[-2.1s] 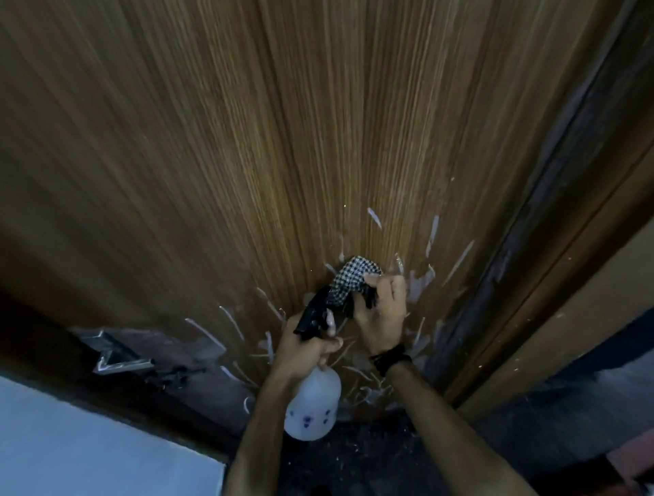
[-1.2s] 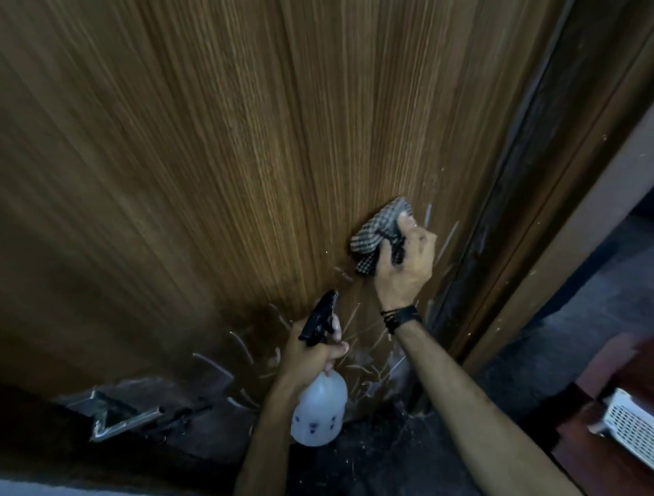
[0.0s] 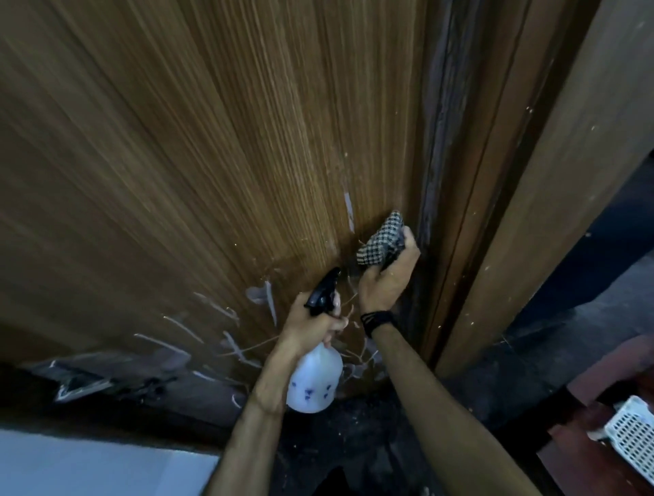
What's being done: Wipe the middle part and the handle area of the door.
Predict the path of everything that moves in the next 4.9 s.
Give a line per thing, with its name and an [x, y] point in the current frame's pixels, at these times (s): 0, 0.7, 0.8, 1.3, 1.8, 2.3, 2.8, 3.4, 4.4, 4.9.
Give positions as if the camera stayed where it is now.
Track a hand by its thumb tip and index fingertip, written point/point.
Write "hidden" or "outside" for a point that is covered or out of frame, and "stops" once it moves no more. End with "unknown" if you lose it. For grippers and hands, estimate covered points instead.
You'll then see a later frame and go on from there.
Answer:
white spray bottle with black trigger: [316, 366] [282, 341] [283, 341] [280, 340] [311, 351] [310, 350] [307, 347] [331, 318] [334, 248] [324, 143]
black-and-white checkered cloth: [382, 242] [342, 237] [345, 249] [329, 228] [399, 252] [383, 259] [392, 225] [405, 180] [404, 94] outside
left hand: [341, 322]/[336, 312] [315, 303]/[311, 290] [316, 303]/[315, 290] [311, 301]/[311, 289] [344, 315]/[344, 303] [340, 316]/[342, 303] [338, 313]/[338, 300] [365, 285]/[365, 268] [374, 206]/[373, 184] [377, 63]/[374, 21]
right hand: [383, 258]/[401, 230] [351, 244]/[354, 227] [356, 258]/[361, 239] [341, 238]/[340, 217] [407, 265]/[419, 243] [395, 272]/[398, 253] [401, 235]/[410, 215] [426, 190]/[429, 161] [427, 106]/[426, 81] [436, 4]/outside

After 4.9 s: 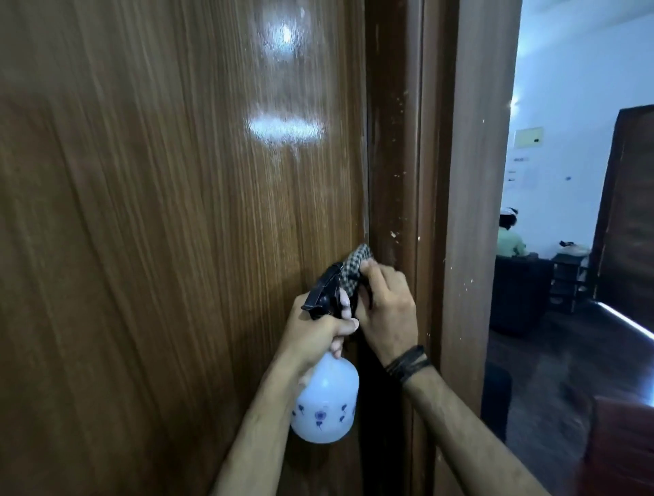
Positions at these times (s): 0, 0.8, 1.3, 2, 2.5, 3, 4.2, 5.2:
white spray bottle with black trigger: [326, 382] [315, 258] [297, 196] [267, 164] [205, 89] [185, 267] outside outside
black-and-white checkered cloth: [354, 269] [353, 163] [344, 112] [301, 46] outside [224, 93] outside outside
left hand: [353, 325]/[351, 307] [354, 200]/[353, 179] [341, 140]/[339, 115] [303, 92]/[304, 64] outside [223, 173]/[208, 143] outside outside
right hand: [367, 287]/[364, 267] [357, 195]/[363, 162] [351, 151]/[363, 107] [321, 67]/outside outside [238, 95]/[233, 37] outside/[298, 494] outside

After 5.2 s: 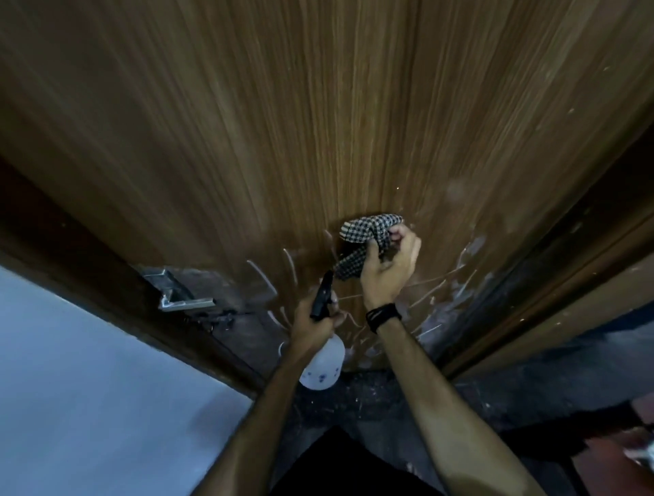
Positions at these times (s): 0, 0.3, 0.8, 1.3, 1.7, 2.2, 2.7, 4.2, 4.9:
white spray bottle with black trigger: [323, 353] [296, 358] [304, 355] [298, 349] [279, 352] [266, 364] [229, 377] [192, 385] [183, 389]
black-and-white checkered cloth: [366, 236] [350, 262] [372, 268] [340, 273] [325, 240] [318, 278] [285, 269] [231, 270] [174, 281]
left hand: [338, 315]/[336, 306] [317, 320]/[312, 315] [326, 322]/[322, 314] [317, 312]/[315, 301] [297, 313]/[291, 307] [288, 328]/[282, 319] [251, 338]/[245, 332] [204, 340]/[201, 332] [192, 346]/[179, 344]
right hand: [374, 239]/[388, 231] [356, 268]/[370, 260] [378, 274]/[389, 267] [348, 280]/[358, 275] [331, 252]/[342, 244] [323, 285]/[333, 280] [291, 277]/[298, 273] [240, 277]/[244, 274] [196, 293]/[186, 283]

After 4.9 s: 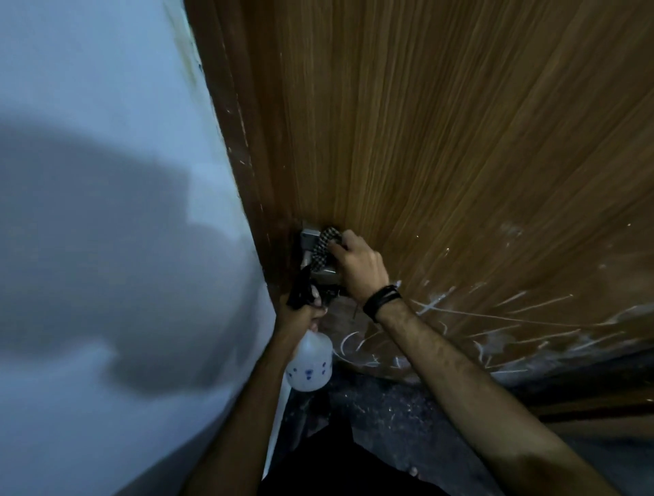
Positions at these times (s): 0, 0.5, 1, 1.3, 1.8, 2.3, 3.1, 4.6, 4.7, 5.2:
white spray bottle with black trigger: [309, 351] [301, 354] [308, 361] [305, 367] [304, 361] [300, 359] [286, 355] [324, 370] [335, 369] [346, 372]
black-and-white checkered cloth: [325, 246] [298, 235] [323, 258] [297, 273] [305, 267] [318, 275] [303, 265] [383, 299] [395, 307] [385, 269]
left hand: [320, 312]/[315, 307] [308, 312]/[297, 298] [318, 317]/[305, 303] [311, 326]/[305, 317] [308, 319]/[303, 310] [315, 320]/[309, 308] [302, 317]/[298, 306] [343, 337]/[343, 324] [351, 337]/[352, 324] [360, 335]/[362, 327]
right hand: [340, 264]/[337, 252] [319, 246]/[309, 230] [338, 252]/[333, 243] [304, 267]/[292, 252] [297, 279]/[296, 268] [320, 280]/[318, 267] [302, 273]/[304, 257] [379, 294]/[392, 279] [395, 300]/[414, 289] [388, 282]/[395, 269]

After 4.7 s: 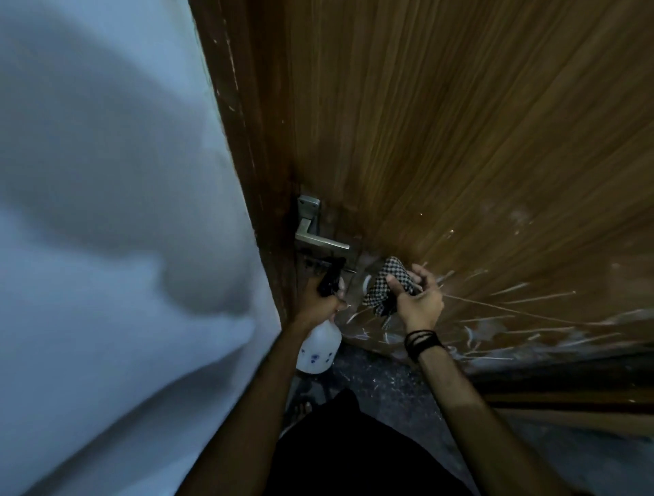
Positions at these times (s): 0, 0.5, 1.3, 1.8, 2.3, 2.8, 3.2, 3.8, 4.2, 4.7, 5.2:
white spray bottle with black trigger: [320, 337] [331, 341] [327, 339] [370, 341] [396, 328] [425, 345] [461, 362] [495, 378] [537, 377] [541, 365] [525, 358]
black-and-white checkered cloth: [388, 283] [383, 243] [418, 263] [455, 262] [454, 241] [490, 274] [565, 280] [561, 303] [630, 349] outside outside
left hand: [340, 308]/[342, 295] [349, 307]/[352, 300] [354, 314]/[353, 304] [393, 317]/[404, 304] [416, 295]/[424, 282] [448, 316]/[460, 303] [485, 335]/[508, 316] [507, 351]/[532, 342] [574, 363]/[587, 355] [574, 355]/[590, 345] [550, 346]/[565, 338]
right hand: [389, 276]/[411, 267] [384, 257]/[392, 244] [423, 281]/[433, 268] [459, 278]/[468, 269] [461, 258]/[465, 249] [494, 293]/[508, 278] [559, 279]/[580, 295] [558, 302]/[574, 322] [642, 349]/[642, 370] outside outside

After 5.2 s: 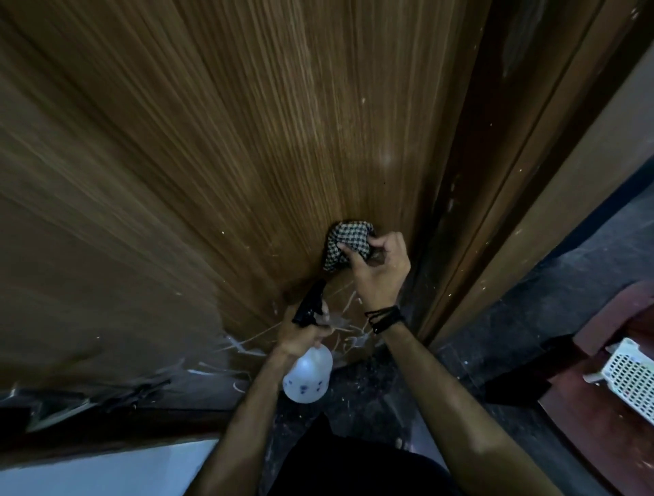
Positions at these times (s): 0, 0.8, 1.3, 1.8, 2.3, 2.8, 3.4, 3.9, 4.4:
white spray bottle with black trigger: [309, 364] [302, 357] [333, 372] [356, 356] [347, 352] [342, 354] [306, 415] [259, 448] [194, 483]
black-and-white checkered cloth: [348, 242] [378, 216] [416, 268] [405, 263] [399, 264] [404, 254] [334, 284] [299, 297] [258, 316]
left hand: [328, 332]/[327, 320] [325, 321]/[321, 309] [356, 339]/[359, 327] [375, 320]/[377, 309] [369, 321]/[371, 308] [366, 319]/[364, 306] [310, 374]/[314, 360] [267, 396]/[266, 382] [210, 427]/[206, 417]
right hand: [344, 244]/[369, 249] [383, 214]/[406, 221] [414, 268]/[432, 279] [404, 264]/[424, 271] [404, 255]/[416, 268] [412, 247]/[419, 260] [333, 290]/[348, 291] [301, 310]/[313, 301] [263, 332]/[269, 324]

